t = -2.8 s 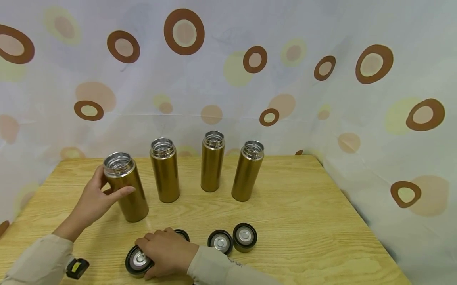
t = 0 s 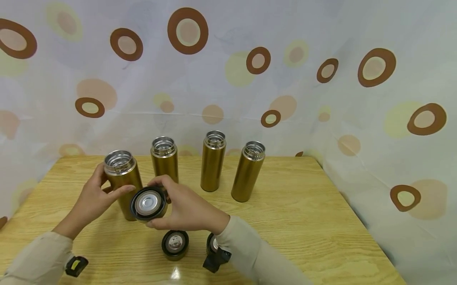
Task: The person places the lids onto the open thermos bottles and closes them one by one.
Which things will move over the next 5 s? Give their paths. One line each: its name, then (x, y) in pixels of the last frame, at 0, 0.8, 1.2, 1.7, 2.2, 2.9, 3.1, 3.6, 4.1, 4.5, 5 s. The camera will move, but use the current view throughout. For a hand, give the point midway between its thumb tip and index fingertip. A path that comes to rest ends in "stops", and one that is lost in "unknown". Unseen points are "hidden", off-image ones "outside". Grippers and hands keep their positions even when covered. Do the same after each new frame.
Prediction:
gold thermos lid with black rim: (149, 203) (153, 164) (140, 150) (125, 147) (118, 152) (113, 156) (113, 157) (113, 156) (114, 158) stops
right hand: (156, 202) (153, 162) (146, 149) (128, 146) (122, 149) (118, 154) stops

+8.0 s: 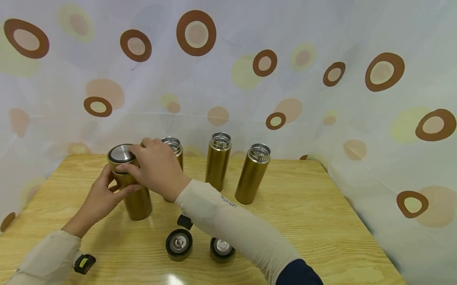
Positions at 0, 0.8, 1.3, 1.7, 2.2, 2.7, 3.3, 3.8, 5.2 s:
right hand: (133, 160) (128, 159) (126, 162) (122, 161) (125, 158) (129, 161) (121, 158) (132, 157) (127, 159)

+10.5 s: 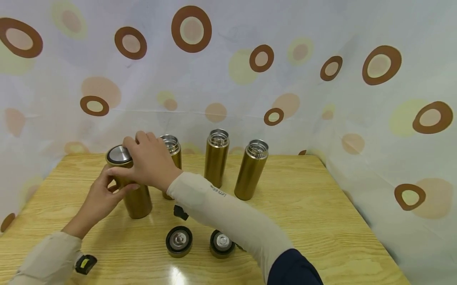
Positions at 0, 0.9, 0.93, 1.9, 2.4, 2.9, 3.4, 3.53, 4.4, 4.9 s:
left hand: (142, 172) (140, 170) (140, 170) (140, 170) (140, 170) (139, 172) (138, 171) (139, 170) (131, 165) (113, 151)
right hand: (129, 162) (126, 160) (126, 160) (122, 160) (122, 161) (124, 158) (125, 158) (126, 157) (177, 128) (248, 129)

